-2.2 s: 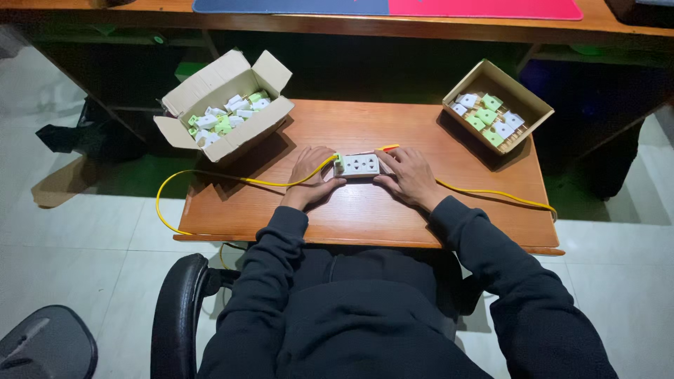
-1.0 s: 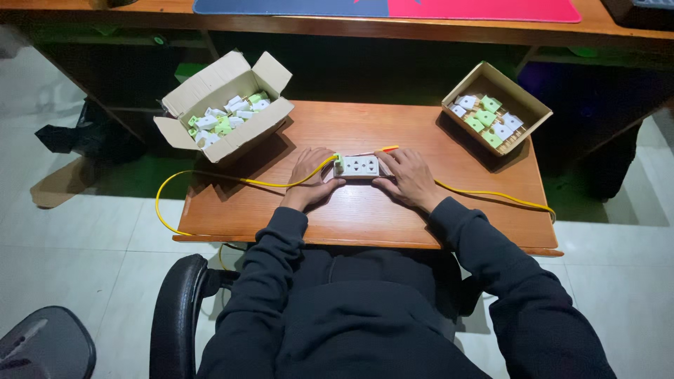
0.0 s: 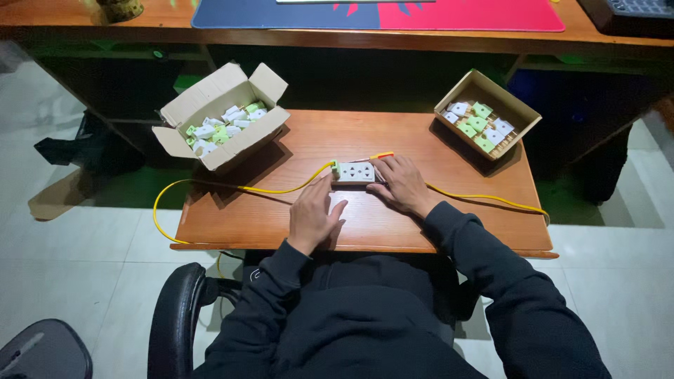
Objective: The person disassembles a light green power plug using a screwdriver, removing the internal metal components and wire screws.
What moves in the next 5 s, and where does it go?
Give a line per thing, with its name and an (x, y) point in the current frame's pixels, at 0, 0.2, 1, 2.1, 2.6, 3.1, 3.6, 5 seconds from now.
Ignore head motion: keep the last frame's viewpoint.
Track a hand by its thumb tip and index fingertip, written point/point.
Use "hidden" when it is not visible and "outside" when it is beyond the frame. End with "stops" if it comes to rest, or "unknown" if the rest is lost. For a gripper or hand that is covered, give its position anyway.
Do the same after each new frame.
light green power plug: (335, 171) (335, 171) (333, 170) (351, 166) (351, 169) stops
yellow plug cable: (243, 188) (243, 188) (242, 187) (255, 182) (254, 185) stops
left hand: (346, 203)/(332, 174) (342, 186)/(328, 171) (339, 171)/(339, 160) (359, 168)/(357, 160) (357, 175)/(354, 163) (343, 194)/(340, 164) stops

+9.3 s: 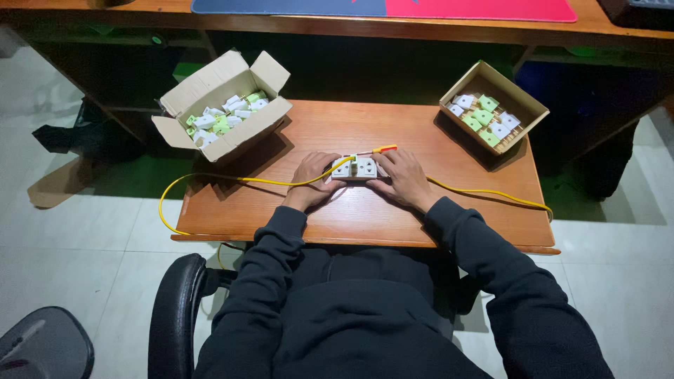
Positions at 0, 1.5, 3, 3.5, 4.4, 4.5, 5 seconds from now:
light green power plug: (353, 165) (353, 165) (353, 165) (353, 165) (353, 161) (354, 161) (356, 144)
left hand: (343, 185)/(341, 156) (342, 185)/(341, 155) (344, 184)/(337, 152) (352, 197)/(349, 181) (359, 167)/(358, 154) (359, 166)/(358, 154) (362, 147)/(358, 138)

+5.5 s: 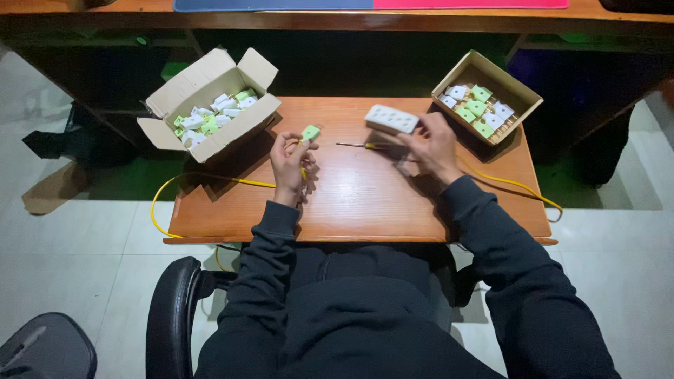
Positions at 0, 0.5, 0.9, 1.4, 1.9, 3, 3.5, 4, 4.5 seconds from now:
light green power plug: (311, 134) (321, 147) (336, 154) (333, 154) (340, 158) (341, 161) (339, 161) (340, 161) (344, 163)
white power strip: (392, 120) (422, 128) stops
orange-handled screwdriver: (366, 145) (366, 145) (368, 145) (379, 145) (364, 160) (367, 165) (363, 165) stops
left hand: (306, 141)/(301, 135) (325, 154)/(310, 138) (341, 165)/(338, 153) (338, 164)/(333, 156) (344, 169)/(339, 160) (339, 168)/(340, 166) (338, 167)/(339, 166) (338, 167)/(339, 167) (343, 170)/(342, 168)
right hand: (398, 135)/(414, 119) (427, 148)/(446, 137) (377, 162)/(375, 145) (389, 146)/(384, 143) (367, 164)/(368, 162) (365, 166)/(359, 155) (363, 168)/(371, 170) (363, 166)/(369, 165) (366, 159)/(365, 159)

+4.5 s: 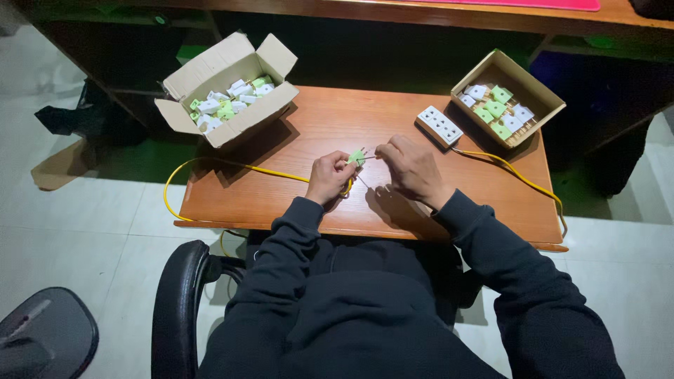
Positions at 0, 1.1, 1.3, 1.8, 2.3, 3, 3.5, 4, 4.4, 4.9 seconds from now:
light green power plug: (357, 157) (356, 157) (356, 157) (356, 156) (357, 157) (358, 156) (356, 155) (358, 148) (356, 139) (353, 137)
orange-handled screwdriver: (377, 157) (387, 154) (386, 154) (384, 152) (388, 158) (386, 155) (403, 139) (393, 142) (399, 144) (399, 144)
left hand: (355, 164)/(355, 162) (355, 163)/(355, 161) (356, 163)/(356, 161) (355, 162)/(355, 160) (356, 163)/(356, 160) (357, 164)/(356, 160) (354, 160)/(355, 156) (357, 155)/(355, 154) (354, 141)/(352, 137) (351, 141)/(350, 131)
right hand: (381, 154)/(379, 153) (383, 161)/(377, 143) (386, 164)/(372, 140) (394, 162)/(376, 139) (386, 157)/(375, 140) (377, 160)/(372, 138) (403, 139)/(399, 129) (394, 155)/(400, 149) (389, 159)/(393, 152) (373, 173)/(376, 167)

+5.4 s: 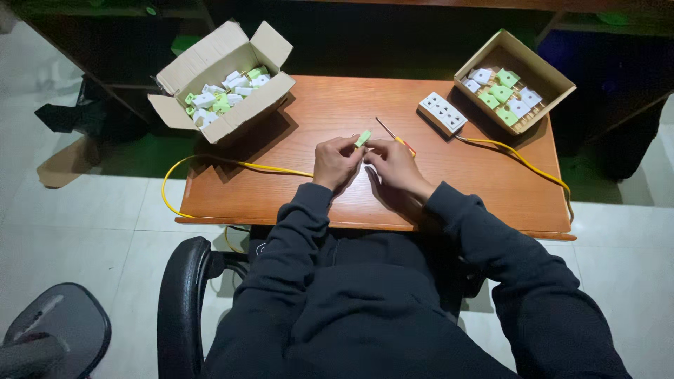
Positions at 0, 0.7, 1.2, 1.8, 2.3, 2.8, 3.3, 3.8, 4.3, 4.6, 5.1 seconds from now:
light green power plug: (362, 139) (342, 123) (353, 133) (357, 152) (357, 156) (354, 159) stops
orange-handled screwdriver: (397, 138) (397, 138) (397, 138) (397, 138) (397, 138) (397, 138) (397, 138) (397, 138) (383, 136) (377, 131) (340, 144)
left hand: (364, 149)/(361, 134) (341, 131)/(338, 123) (347, 137)/(348, 124) (358, 160)/(355, 143) (352, 162)/(354, 148) (347, 160)/(349, 155) (341, 154)/(349, 149) (335, 145)/(340, 135) (341, 135)/(343, 134) (342, 137)/(340, 133) (341, 148)/(335, 138)
right hand: (365, 153)/(360, 144) (364, 142)/(362, 137) (366, 135)/(366, 125) (356, 161)/(357, 144) (358, 164)/(356, 148) (362, 165)/(355, 152) (365, 160)/(361, 143) (372, 172)/(364, 156) (398, 143)/(396, 132) (392, 140)/(394, 126) (378, 152)/(372, 146)

